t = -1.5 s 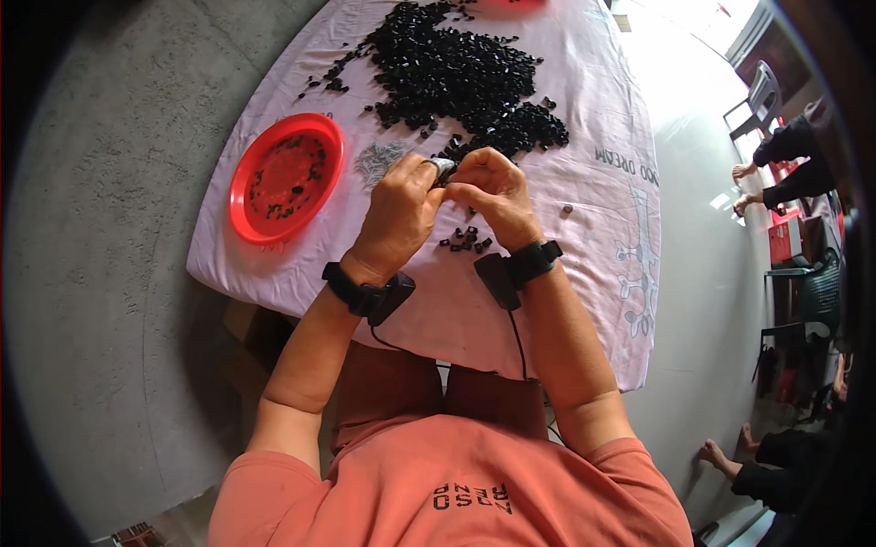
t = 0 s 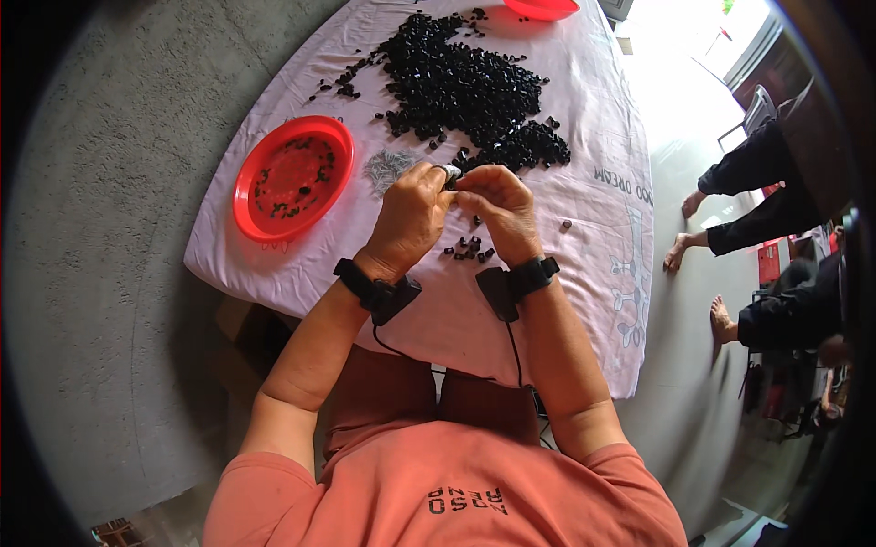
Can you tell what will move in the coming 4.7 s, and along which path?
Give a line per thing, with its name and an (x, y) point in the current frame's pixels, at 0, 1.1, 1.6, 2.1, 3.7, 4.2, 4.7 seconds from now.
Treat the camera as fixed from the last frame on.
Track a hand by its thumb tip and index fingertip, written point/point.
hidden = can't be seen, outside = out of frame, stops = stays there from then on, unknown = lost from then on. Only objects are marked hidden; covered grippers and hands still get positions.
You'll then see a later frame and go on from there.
left hand: (448, 191)/(449, 183) (368, 182)/(366, 179) (408, 208)/(405, 208) (427, 200)/(429, 199) (420, 219)/(423, 215) (432, 238)/(435, 234) (383, 200)/(377, 199)
right hand: (460, 197)/(465, 180) (536, 165)/(533, 163) (561, 224)/(561, 215) (541, 188)/(539, 179) (502, 189)/(494, 176) (497, 193)/(487, 182) (494, 194)/(484, 185)

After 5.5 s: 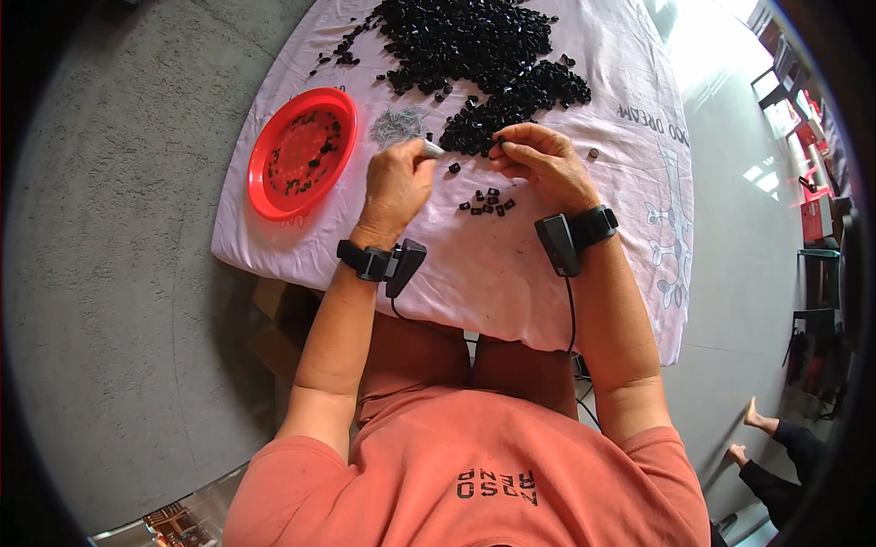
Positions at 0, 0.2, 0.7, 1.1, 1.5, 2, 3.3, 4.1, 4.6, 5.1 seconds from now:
small black plastic piece: (498, 139) (501, 138) (496, 140) (495, 144) (494, 145) (487, 151) hidden (482, 153) stops
left hand: (430, 159)/(426, 154) (448, 170)/(445, 164) (398, 163)/(395, 162) (407, 156)/(401, 150) (415, 159)/(421, 154) (443, 147)/(447, 143) (476, 153)/(479, 143) (463, 141)/(468, 131) (451, 182)/(450, 171) (448, 179)/(450, 166)
right hand: (508, 144)/(496, 135) (510, 139)/(499, 131) (506, 141)/(494, 131) (504, 144)/(490, 136) (501, 147)/(485, 137) (496, 150)/(483, 145) (484, 163)/(479, 166) stops

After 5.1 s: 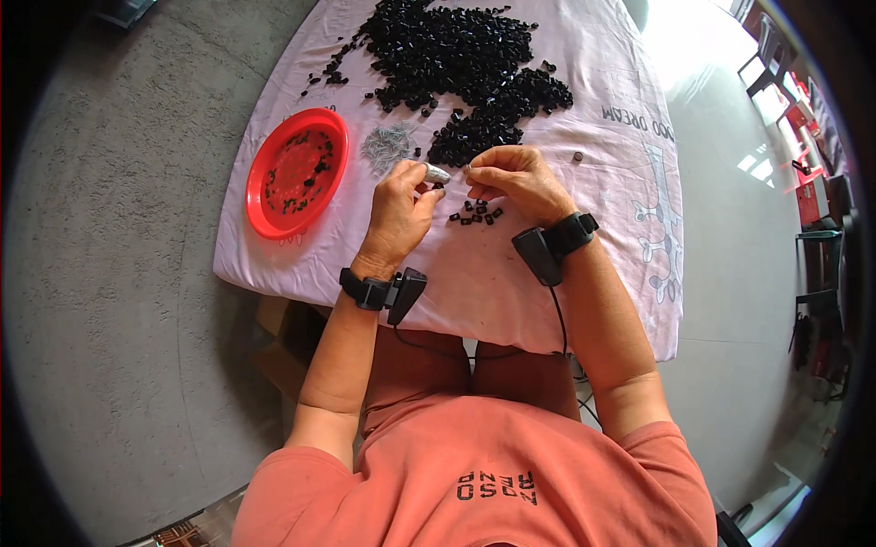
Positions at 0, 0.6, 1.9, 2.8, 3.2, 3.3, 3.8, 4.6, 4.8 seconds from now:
small black plastic square frame: (438, 185) (458, 166) (458, 169) (461, 166) (465, 165) (461, 167) (460, 166) (461, 171) (460, 174)
left hand: (438, 191)/(439, 179) (450, 167)/(454, 162) (451, 166)/(452, 163) (456, 163)/(456, 162) (458, 167)/(459, 163) (460, 174)/(459, 164) (464, 182)/(459, 159) stops

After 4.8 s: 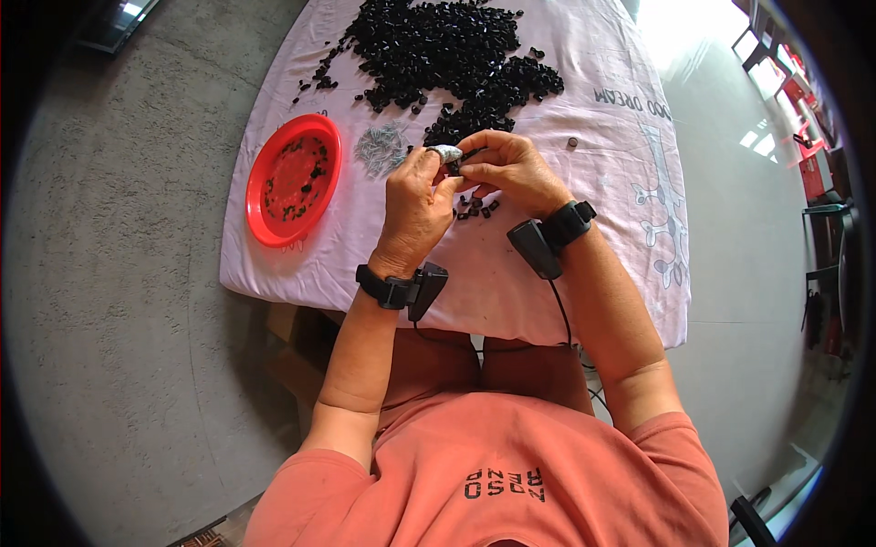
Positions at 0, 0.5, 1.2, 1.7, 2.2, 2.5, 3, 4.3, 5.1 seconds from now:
small black plastic piece: (456, 167) (456, 172) (454, 171) (453, 169) (462, 156) (426, 170) (377, 191) hidden hidden
small black plastic square frame: (453, 168) (453, 172) (453, 171) (452, 171) (461, 158) (425, 171) (377, 191) hidden hidden
small black plastic piece: hidden hidden hidden hidden hidden hidden hidden (473, 156) (481, 138)
left hand: (452, 177)/(451, 159) (455, 183)/(454, 169) (461, 184)/(456, 170) (459, 178)/(453, 166) (463, 160)/(459, 153) (465, 157)/(462, 149) (386, 194)/(375, 196) (416, 173)/(418, 165) (446, 212)/(443, 207)
right hand: (463, 167)/(454, 152) (460, 167)/(455, 158) (461, 168)/(452, 157) (460, 162)/(449, 158) (464, 161)/(451, 146) (467, 152)/(456, 141) (492, 133)/(489, 131) (485, 157)/(477, 150) (485, 140)/(478, 134)

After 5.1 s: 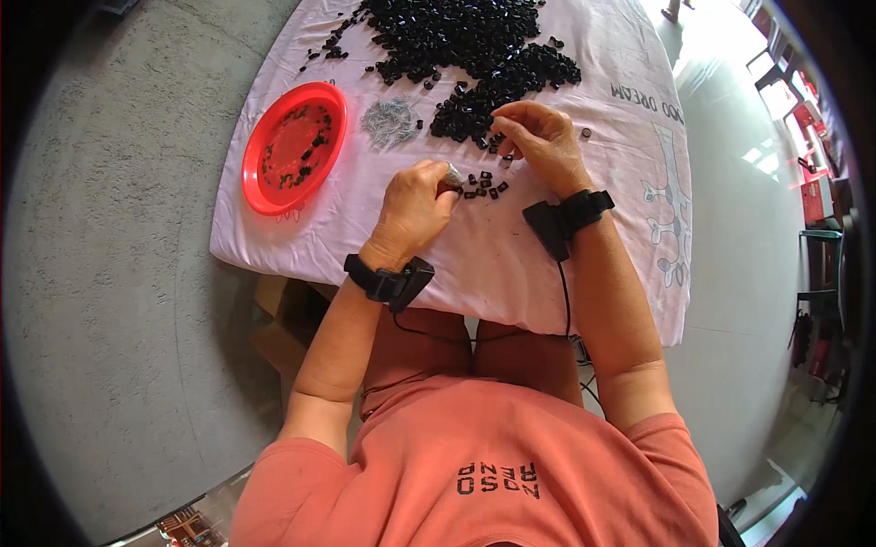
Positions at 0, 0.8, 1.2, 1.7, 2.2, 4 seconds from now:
small black plastic piece: (494, 119) (476, 146) (476, 137) (482, 129) (476, 134) hidden
left hand: (451, 191)/(449, 185) (466, 148)/(466, 144) (369, 150)/(370, 140) (367, 166)/(365, 161) (378, 167)/(374, 165) (468, 124)/(470, 112)
right hand: (498, 121)/(492, 115) (477, 154)/(477, 147) (485, 138)/(478, 132) (488, 136)/(480, 127) (484, 138)/(474, 134) (479, 140)/(475, 141)

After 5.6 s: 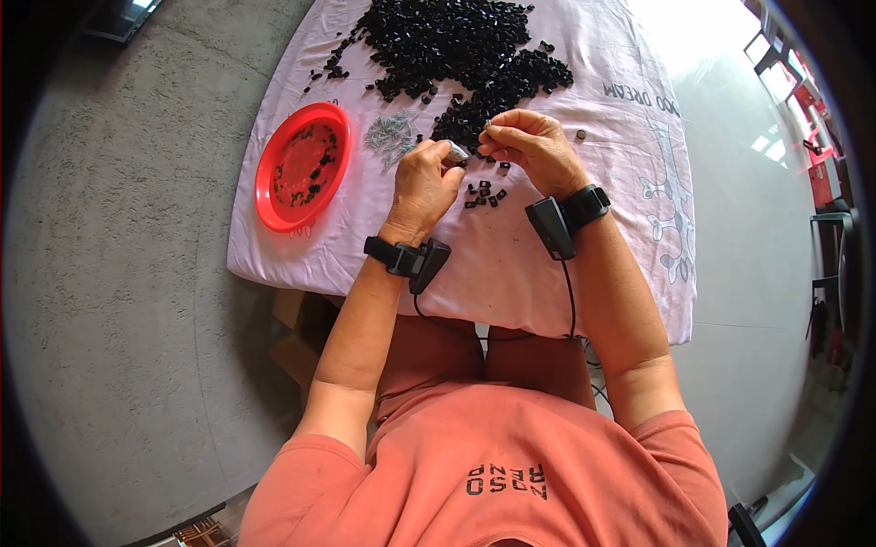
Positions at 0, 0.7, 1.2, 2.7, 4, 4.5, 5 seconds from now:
small black plastic piece: (486, 130) (472, 145) (471, 154) (464, 152) stops
left hand: (459, 167)/(455, 158) (460, 155)/(457, 148) (461, 159)/(463, 153) (452, 150)/(451, 148) stops
right hand: (494, 127)/(486, 125) (480, 142)/(473, 144) (477, 146)/(471, 149) (470, 153)/(464, 155) (469, 152)/(463, 145) stops

